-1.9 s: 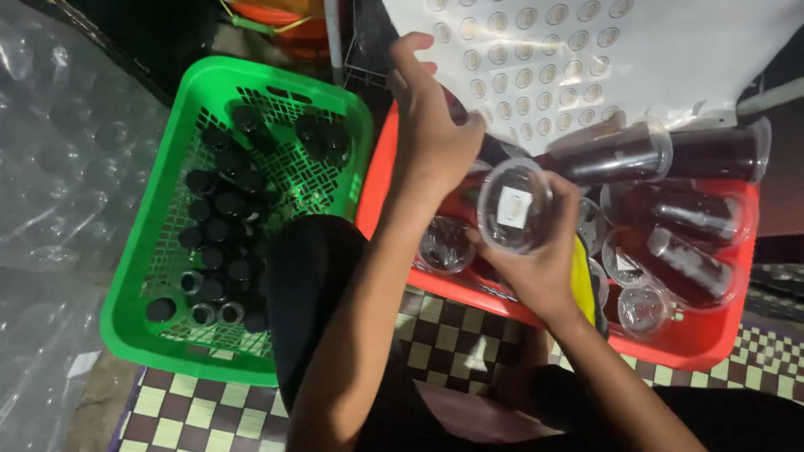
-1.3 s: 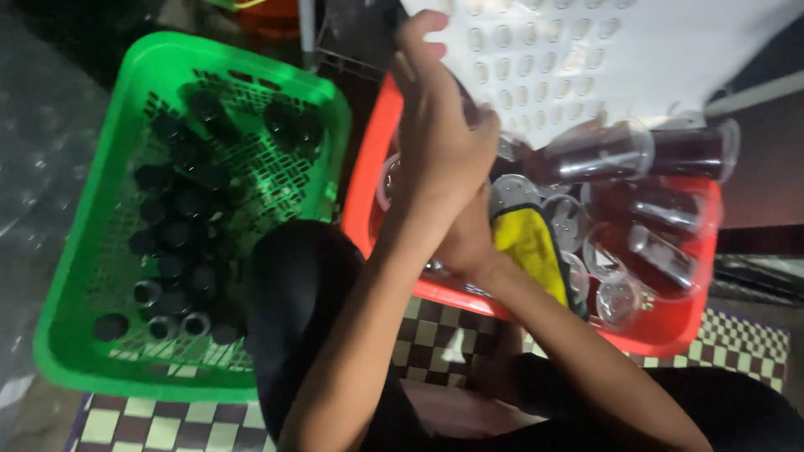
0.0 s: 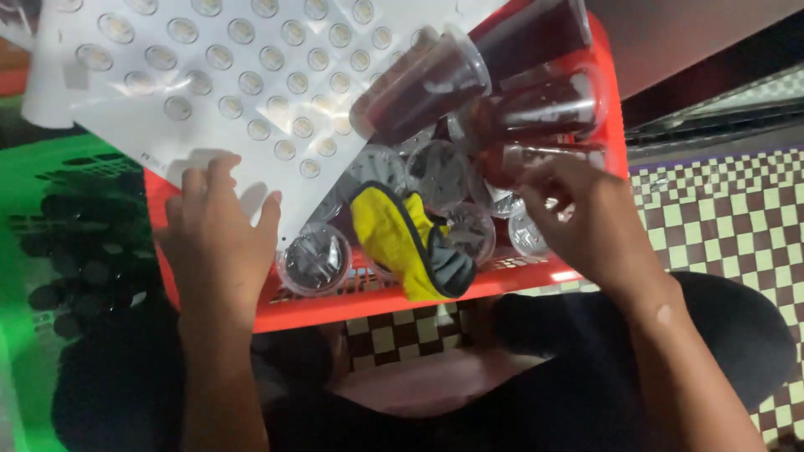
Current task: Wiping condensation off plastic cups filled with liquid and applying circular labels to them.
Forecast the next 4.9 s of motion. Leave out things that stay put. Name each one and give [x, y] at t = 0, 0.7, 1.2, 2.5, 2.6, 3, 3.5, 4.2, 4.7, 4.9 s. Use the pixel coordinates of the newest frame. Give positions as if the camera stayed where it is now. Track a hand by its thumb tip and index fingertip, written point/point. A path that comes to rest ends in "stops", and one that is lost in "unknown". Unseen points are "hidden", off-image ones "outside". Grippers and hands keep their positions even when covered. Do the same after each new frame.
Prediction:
yellow and grey cloth: [408, 245] [424, 277] [399, 260] [403, 262] [403, 263] [413, 266] [397, 280] [401, 283] [366, 297] [366, 297]
left hand: [268, 202]/[233, 168] [436, 258]/[417, 250] [412, 218]/[413, 176] [427, 223]/[430, 197] [427, 223]/[432, 196] [436, 237]/[429, 226] [412, 249]/[396, 261] [412, 252]/[396, 262] [377, 271]/[367, 276] [374, 270]/[366, 269]
right hand: [516, 193]/[524, 176] [478, 251]/[495, 207] [481, 264]/[496, 217] [532, 195]/[547, 126] [543, 197]/[583, 109] [553, 168]/[545, 149] [462, 273]/[460, 211] [466, 217]/[455, 202] [413, 239]/[414, 211] [396, 271]/[400, 199]

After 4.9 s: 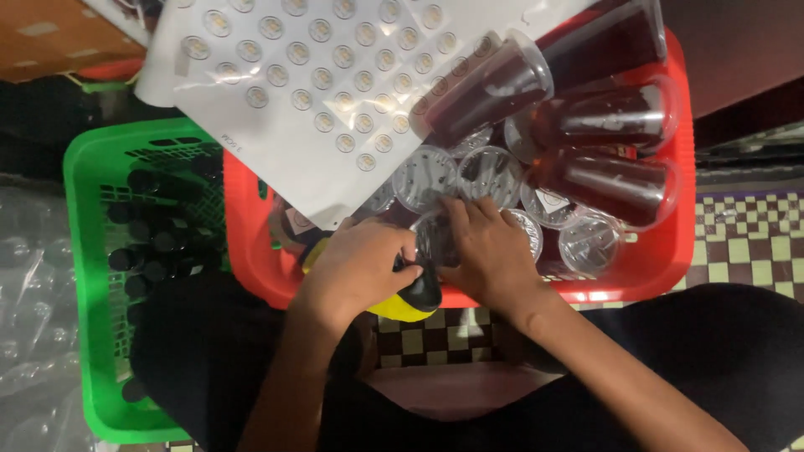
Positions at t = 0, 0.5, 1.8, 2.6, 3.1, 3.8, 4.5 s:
yellow and grey cloth: [408, 294] [406, 288] [400, 281] [487, 215] [478, 203] [531, 152] [539, 170]
sealed plastic cup of dark drink: [436, 239] [443, 242] [291, 188] [371, 196] [382, 199] [424, 140] [432, 176]
left hand: [419, 268]/[410, 267] [417, 263]/[406, 262] [352, 201]/[198, 158] [365, 201]/[349, 138] [354, 177]/[374, 134] [421, 102]/[439, 107] [456, 154]/[430, 130]
right hand: [437, 274]/[447, 205] [453, 221]/[451, 214] [408, 276]/[409, 268] [504, 185]/[496, 141] [471, 214]/[474, 170] [634, 112]/[564, 83] [603, 134]/[582, 107]

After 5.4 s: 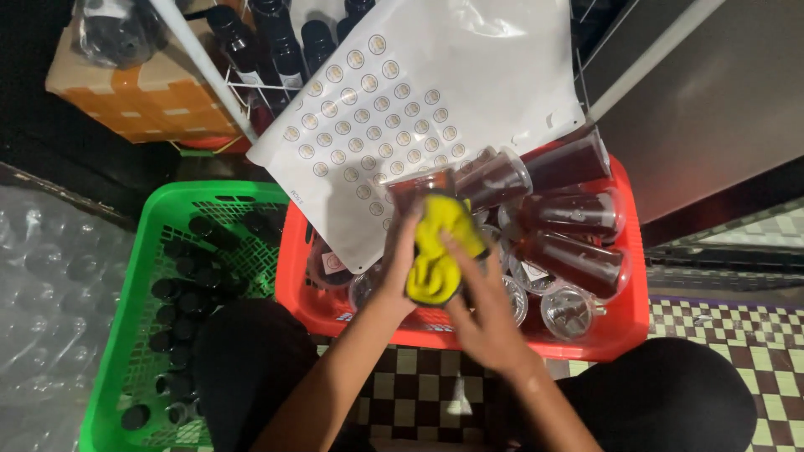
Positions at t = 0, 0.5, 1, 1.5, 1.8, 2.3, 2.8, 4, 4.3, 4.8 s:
yellow and grey cloth: [442, 249] [500, 247] [498, 248] [525, 249] [455, 275] [492, 259] [559, 236] [518, 175] [454, 226] [466, 222]
sealed plastic cup of dark drink: [421, 201] [449, 239] [451, 244] [462, 242] [427, 215] [440, 230] [441, 232] [435, 231] [410, 217] [416, 212]
left hand: [440, 195]/[442, 187] [448, 213]/[424, 202] [450, 188]/[423, 187] [470, 217]/[432, 193] [442, 197]/[420, 195] [433, 188]/[403, 180] [426, 206]/[415, 190] [422, 177]/[397, 172] [401, 179]/[398, 169] [454, 204]/[420, 189]
right hand: [448, 292]/[443, 235] [503, 244]/[489, 232] [488, 262]/[495, 222] [519, 260]/[520, 220] [441, 297]/[438, 254] [487, 261]/[485, 229] [573, 234]/[594, 208] [492, 184]/[502, 157] [444, 239]/[452, 203] [451, 232]/[449, 206]

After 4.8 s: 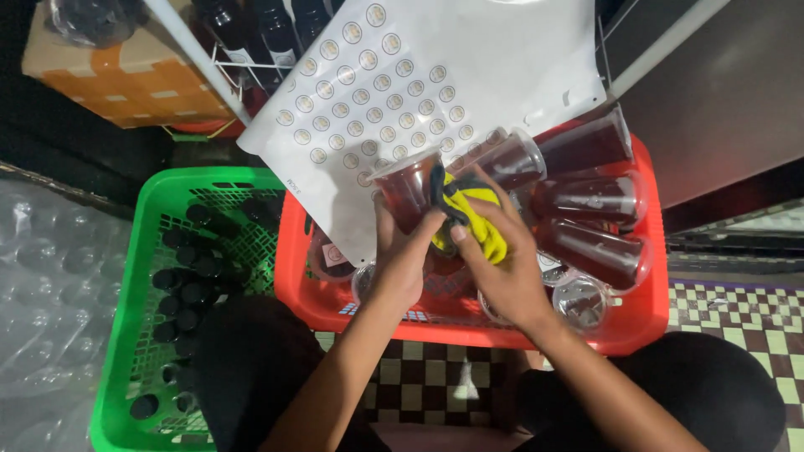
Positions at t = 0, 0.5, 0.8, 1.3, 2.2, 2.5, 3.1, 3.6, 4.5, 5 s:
yellow and grey cloth: [470, 216] [472, 209] [461, 230] [445, 242] [460, 248] [485, 223] [484, 225] [484, 226] [478, 223] [457, 236]
sealed plastic cup of dark drink: [416, 205] [425, 222] [419, 206] [415, 199] [420, 216] [433, 231] [431, 231] [432, 232] [426, 232] [415, 213]
left hand: [458, 196]/[421, 178] [430, 167]/[384, 166] [425, 175]/[410, 156] [428, 182]/[424, 184] [412, 194]/[421, 170] [425, 207]/[432, 188] [420, 198]/[441, 177] [414, 198]/[441, 175] [412, 193]/[442, 178] [424, 193]/[417, 161]
right hand: [454, 228]/[451, 200] [455, 227]/[463, 177] [438, 248]/[444, 195] [417, 273]/[426, 213] [445, 270]/[455, 221] [480, 224]/[468, 195] [484, 229]/[463, 208] [479, 227]/[461, 200] [471, 232]/[461, 197] [450, 257]/[442, 201]

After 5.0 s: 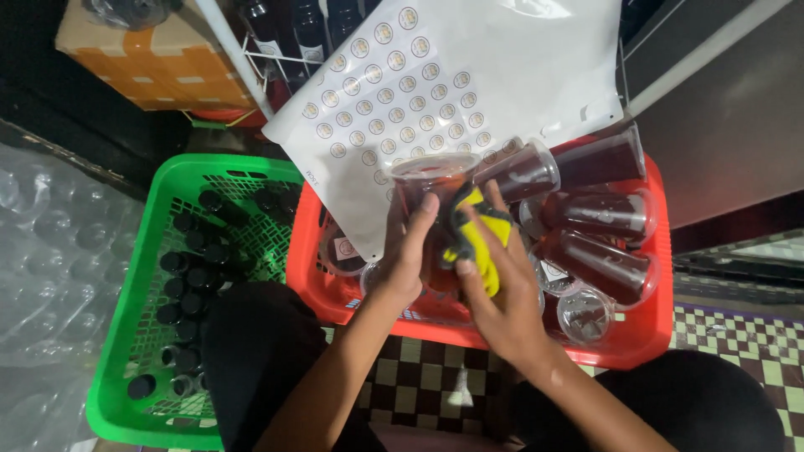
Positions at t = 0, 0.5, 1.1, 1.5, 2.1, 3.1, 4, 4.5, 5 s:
yellow and grey cloth: [475, 236] [486, 234] [490, 234] [448, 277] [492, 247] [508, 223] [482, 250] [459, 255] [493, 239]
sealed plastic cup of dark drink: [435, 211] [436, 224] [449, 226] [428, 207] [445, 229] [453, 217] [436, 223] [444, 207] [451, 226]
left hand: [447, 192]/[439, 161] [422, 183]/[445, 168] [441, 178]/[416, 168] [394, 185]/[396, 165] [435, 199]/[455, 185] [424, 170]/[419, 176] [415, 188]/[424, 164] [413, 192]/[414, 170] [430, 188]/[426, 188]
right hand: [467, 256]/[464, 201] [477, 248]/[477, 205] [474, 256]/[487, 203] [445, 297]/[431, 260] [480, 265]/[482, 227] [504, 232]/[495, 203] [475, 268]/[463, 253] [448, 276]/[451, 230] [493, 253]/[480, 236]

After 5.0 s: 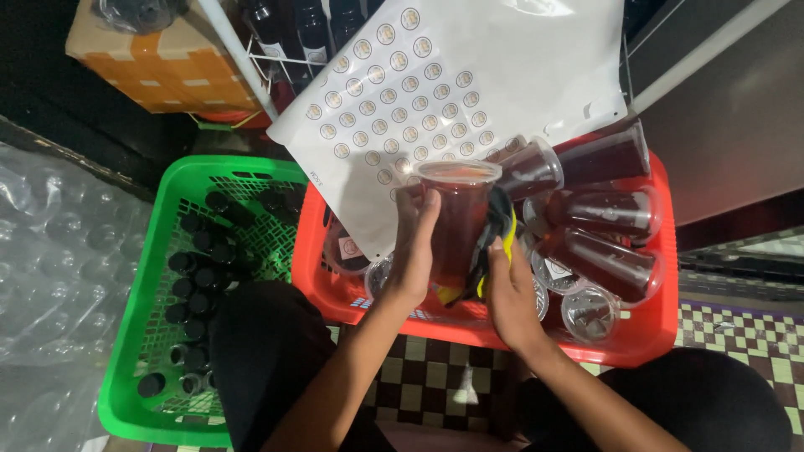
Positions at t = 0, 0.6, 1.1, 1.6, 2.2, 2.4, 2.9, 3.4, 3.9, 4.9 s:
yellow and grey cloth: [498, 239] [499, 232] [457, 262] [514, 234] [487, 247] [496, 231] [490, 241] [459, 273] [511, 234] [501, 232]
sealed plastic cup of dark drink: [455, 226] [456, 231] [452, 203] [467, 230] [447, 224] [452, 232] [443, 224] [436, 210] [461, 237] [457, 235]
left hand: [434, 188]/[430, 188] [469, 195]/[445, 171] [431, 185]/[450, 181] [450, 199]/[458, 191] [443, 169]/[414, 154] [453, 205]/[442, 167] [451, 208]/[443, 193] [426, 201]/[453, 196] [475, 209]/[428, 183] [451, 205]/[428, 186]
right hand: [498, 253]/[484, 236] [503, 234]/[487, 207] [448, 287]/[444, 243] [507, 243]/[493, 244] [482, 252]/[485, 211] [497, 230]/[487, 205] [489, 245]/[472, 214] [440, 295]/[446, 259] [500, 251]/[506, 205] [495, 242]/[492, 210]

